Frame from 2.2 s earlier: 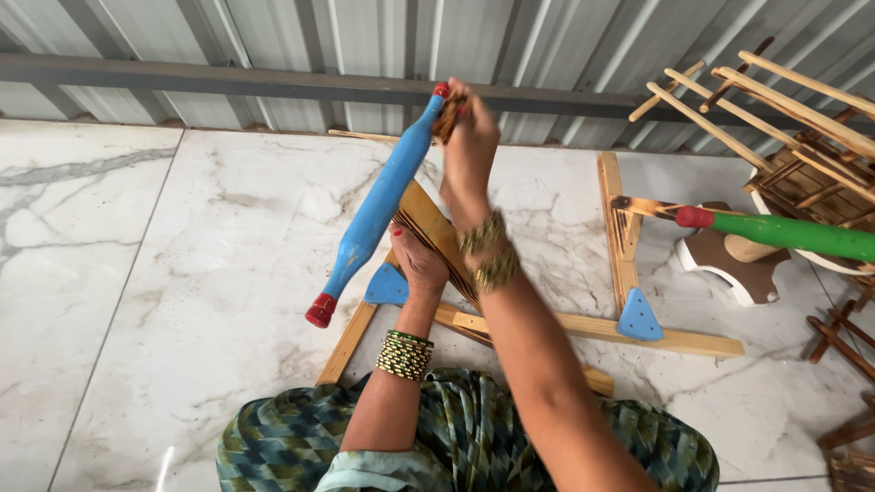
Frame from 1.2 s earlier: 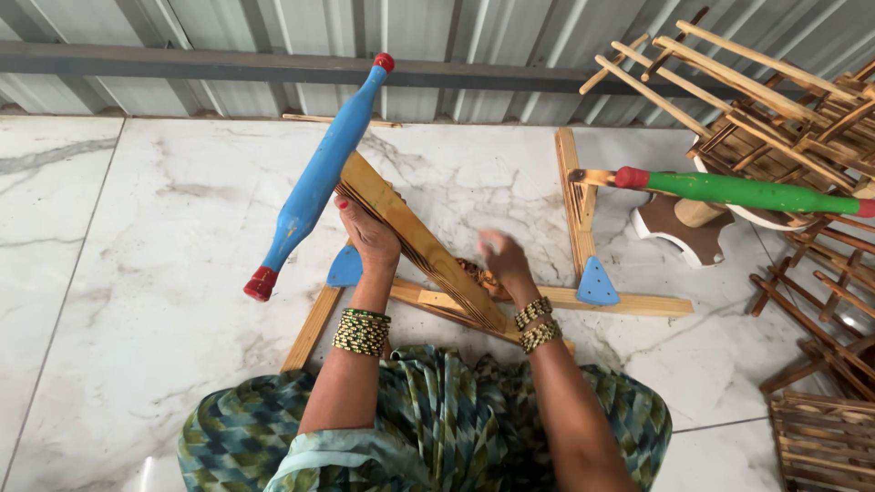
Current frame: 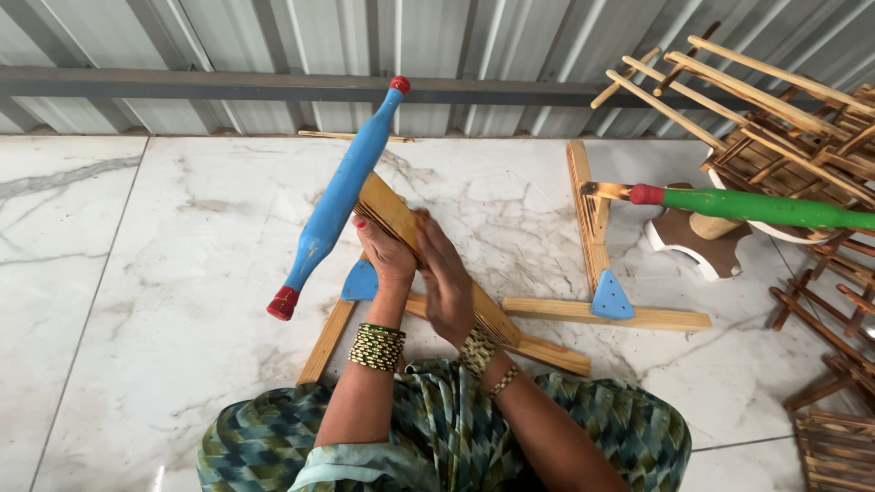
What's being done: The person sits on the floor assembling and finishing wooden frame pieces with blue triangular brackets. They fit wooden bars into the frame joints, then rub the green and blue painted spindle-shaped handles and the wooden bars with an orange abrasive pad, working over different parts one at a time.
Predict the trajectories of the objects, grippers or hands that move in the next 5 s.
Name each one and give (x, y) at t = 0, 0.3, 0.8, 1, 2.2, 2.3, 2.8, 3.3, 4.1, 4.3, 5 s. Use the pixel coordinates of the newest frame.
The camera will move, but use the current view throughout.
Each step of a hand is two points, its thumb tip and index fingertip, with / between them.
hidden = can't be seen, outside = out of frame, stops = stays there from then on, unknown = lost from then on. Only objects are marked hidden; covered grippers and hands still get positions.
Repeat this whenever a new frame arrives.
wooden walker frame with blue handle: (410, 239) (422, 247) (402, 228) (424, 252) (402, 242) (439, 261) (399, 252) (410, 243) stops
orange abrasive pad: (460, 272) (450, 266) (468, 279) (475, 283) (376, 207) (337, 186) (311, 192) (363, 89) (355, 110) (276, 284) (313, 228)
left hand: (356, 223)/(386, 195) (356, 223)/(385, 199) (360, 218)/(394, 200) (356, 224)/(389, 200) (354, 222)/(388, 202) (349, 221)/(389, 201) (370, 224)/(379, 197) (360, 222)/(379, 191) (354, 229)/(383, 200) (357, 240)/(376, 216) (363, 221)/(379, 190)
right hand: (427, 265)/(422, 229) (466, 246)/(452, 255) (414, 259)/(409, 234) (479, 294)/(475, 285) (385, 225)/(381, 204) (356, 217)/(340, 198) (325, 180)/(302, 175) (381, 91)/(366, 86) (379, 101)/(352, 95) (325, 268)/(282, 262) (360, 140)/(345, 141)

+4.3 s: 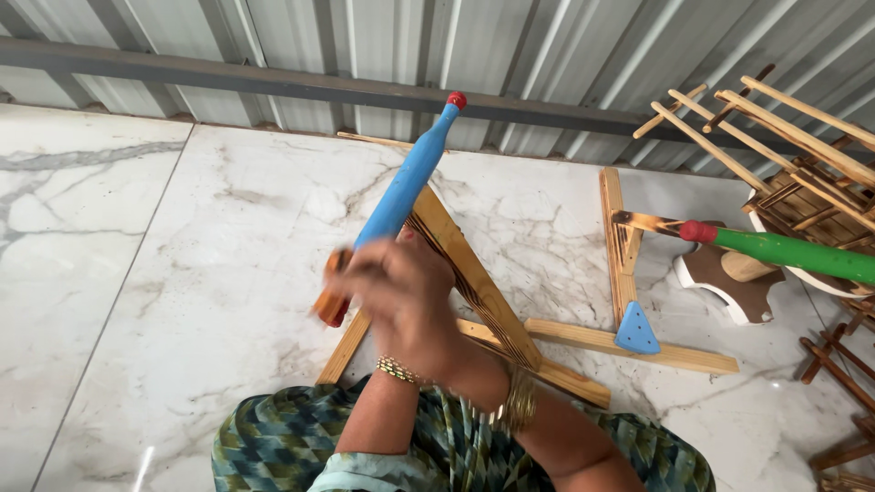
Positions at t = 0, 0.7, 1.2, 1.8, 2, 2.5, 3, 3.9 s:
wooden walker frame with blue handle: (454, 253) (454, 257) (431, 265) (452, 255) (430, 252) (457, 260) (428, 251) (430, 254)
orange abrasive pad: (334, 284) (372, 233) (396, 200) (454, 92) (406, 178) (448, 242) (474, 281) (487, 303)
left hand: (395, 246)/(416, 225) (409, 229)/(425, 200) (397, 237)/(417, 214) (403, 234)/(424, 208) (395, 234)/(416, 200) (404, 237)/(429, 215) (352, 206)/(382, 187) (375, 162)/(364, 160)
right hand: (380, 273)/(343, 263) (415, 150)/(402, 150) (420, 206)/(395, 192) (465, 106)/(456, 87) (422, 207)/(408, 160) (497, 322)/(501, 290) (478, 294)/(479, 265) (494, 306)/(488, 292)

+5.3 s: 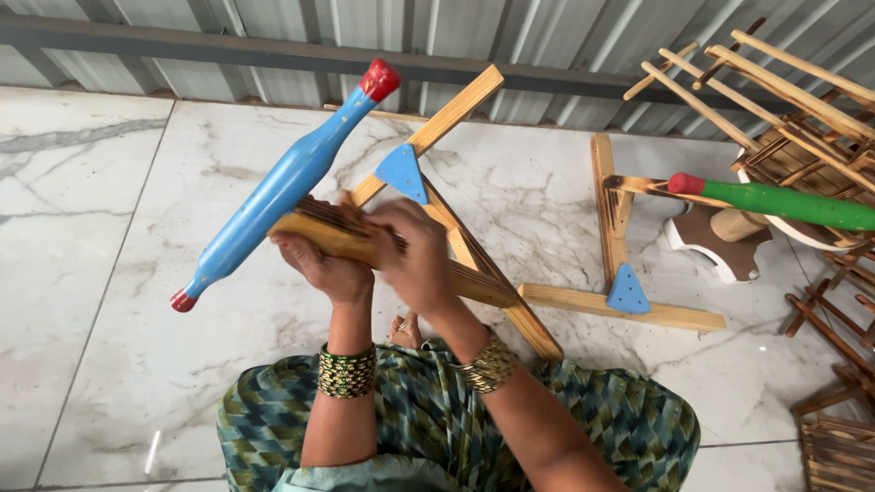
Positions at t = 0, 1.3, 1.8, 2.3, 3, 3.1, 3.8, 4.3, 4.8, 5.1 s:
wooden walker frame with blue handle: (376, 249) (399, 264) (421, 271) (385, 264) (406, 266) (407, 268) (402, 269) (404, 271) (399, 276) (399, 277)
orange abrasive pad: hidden (486, 279) (315, 219) (465, 274) (465, 249) (456, 238) (482, 270) (461, 237) (488, 252) (447, 197)
left hand: (277, 246)/(293, 205) (268, 256)/(279, 220) (266, 253)/(282, 202) (265, 262)/(265, 229) (251, 261)/(306, 217) (256, 265)/(306, 223) (250, 273)/(289, 214) (250, 274)/(279, 212) (243, 291)/(303, 236) (254, 292)/(312, 239)
right hand: (383, 229)/(374, 216) (487, 283)/(484, 278) (305, 217)/(303, 208) (466, 269)/(464, 266) (469, 244)/(462, 241) (457, 230)/(451, 229) (489, 277)/(484, 273) (465, 240)/(461, 236) (491, 252)/(487, 249) (441, 197)/(441, 193)

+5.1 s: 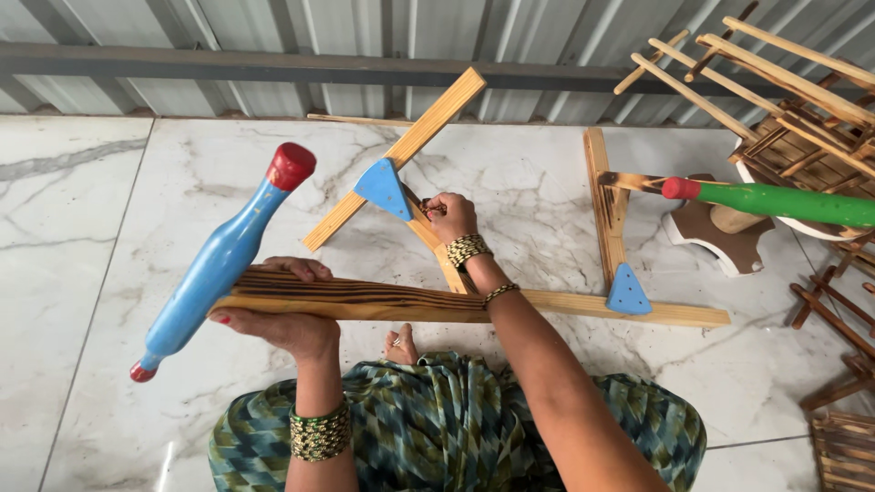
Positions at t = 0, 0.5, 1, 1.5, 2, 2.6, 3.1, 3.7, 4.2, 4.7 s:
orange abrasive pad: (431, 206) (514, 303) (460, 254) (456, 249) (453, 244) (415, 200) (431, 146) (455, 69) (395, 145) (472, 79)
left hand: (214, 332)/(280, 267) (215, 325)/(249, 250) (235, 305)/(269, 260) (244, 271)/(275, 269) (264, 281)/(273, 265) (265, 283)/(277, 269) (263, 292)/(272, 270) (259, 302)/(267, 273) (258, 302)/(267, 272) (257, 312)/(269, 281)
right hand: (425, 206)/(424, 203) (516, 314)/(517, 311) (462, 258)/(459, 254) (543, 348)/(547, 342) (454, 251)/(454, 244) (426, 210)/(424, 213) (378, 178)/(380, 178) (467, 65)/(467, 61) (405, 142)/(398, 131) (423, 85)/(429, 87)

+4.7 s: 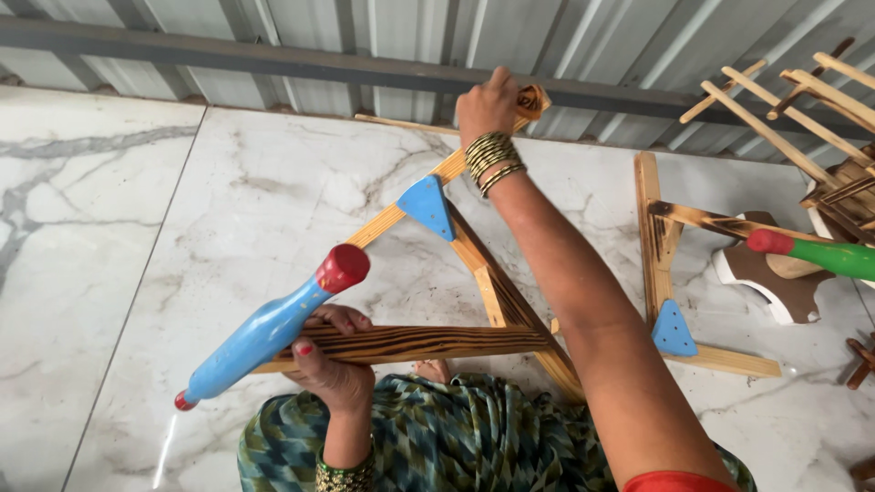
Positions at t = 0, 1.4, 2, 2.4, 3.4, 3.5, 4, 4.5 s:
wooden walker frame with blue handle: (413, 343) (422, 336) (423, 336) (424, 341) (431, 330) (427, 322) (445, 293) (527, 284)
orange abrasive pad: (530, 101) (484, 239) (518, 309) (526, 326) (549, 351) (538, 360) hidden hidden
left hand: (300, 347)/(311, 308) (305, 315)/(317, 293) (292, 312)/(321, 301) (288, 325)/(324, 299) (373, 293)/(378, 301) (368, 283)/(369, 290) (364, 216)/(372, 215) (474, 267)/(465, 242)
right hand: (478, 104)/(484, 106) (485, 246)/(480, 235) (512, 301)/(509, 300) (526, 320)/(523, 319) (554, 346)/(546, 343) (546, 352)/(538, 348) (538, 344)/(519, 347) (541, 319)/(531, 319)

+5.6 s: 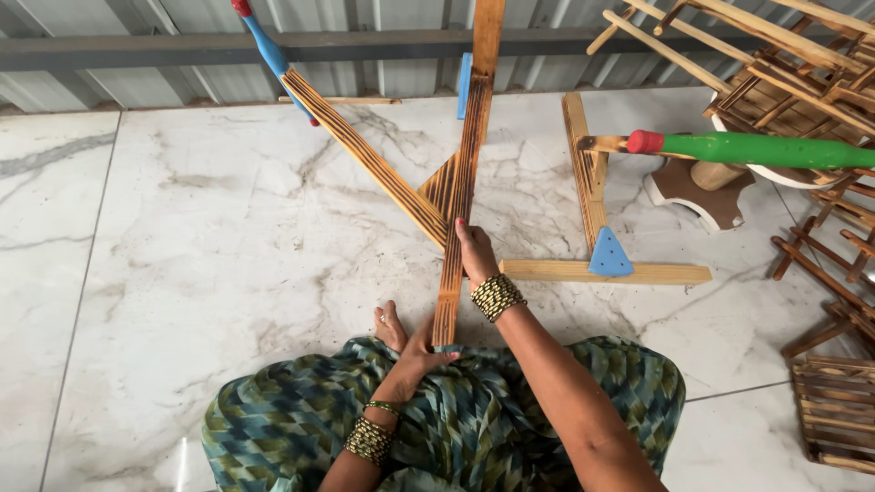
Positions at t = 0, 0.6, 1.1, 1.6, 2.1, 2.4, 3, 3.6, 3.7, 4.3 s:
wooden walker frame with blue handle: (444, 212) (425, 216) (420, 215) (420, 217) (413, 229) (416, 214) (412, 207) (410, 225) (413, 221) (416, 220)
orange abrasive pad: hidden (472, 216) (436, 290) (416, 248) (395, 204) (401, 217) (413, 244) (417, 214) (424, 176) (391, 274)
left hand: (464, 355)/(449, 315) (401, 315)/(419, 304) (386, 307)/(414, 298) (371, 305)/(409, 304) (362, 306)/(423, 306) (341, 304)/(397, 280) (357, 306)/(394, 281) (377, 310)/(399, 288) (381, 308)/(399, 284) (387, 314)/(404, 299)
right hand: (459, 217)/(453, 236) (479, 220)/(487, 207) (439, 283)/(428, 278) (399, 310)/(395, 308) (405, 214)/(398, 216) (390, 343)/(369, 330) (420, 233)/(413, 231) (429, 198)/(422, 197) (436, 171)/(428, 168) (389, 285)/(396, 279)

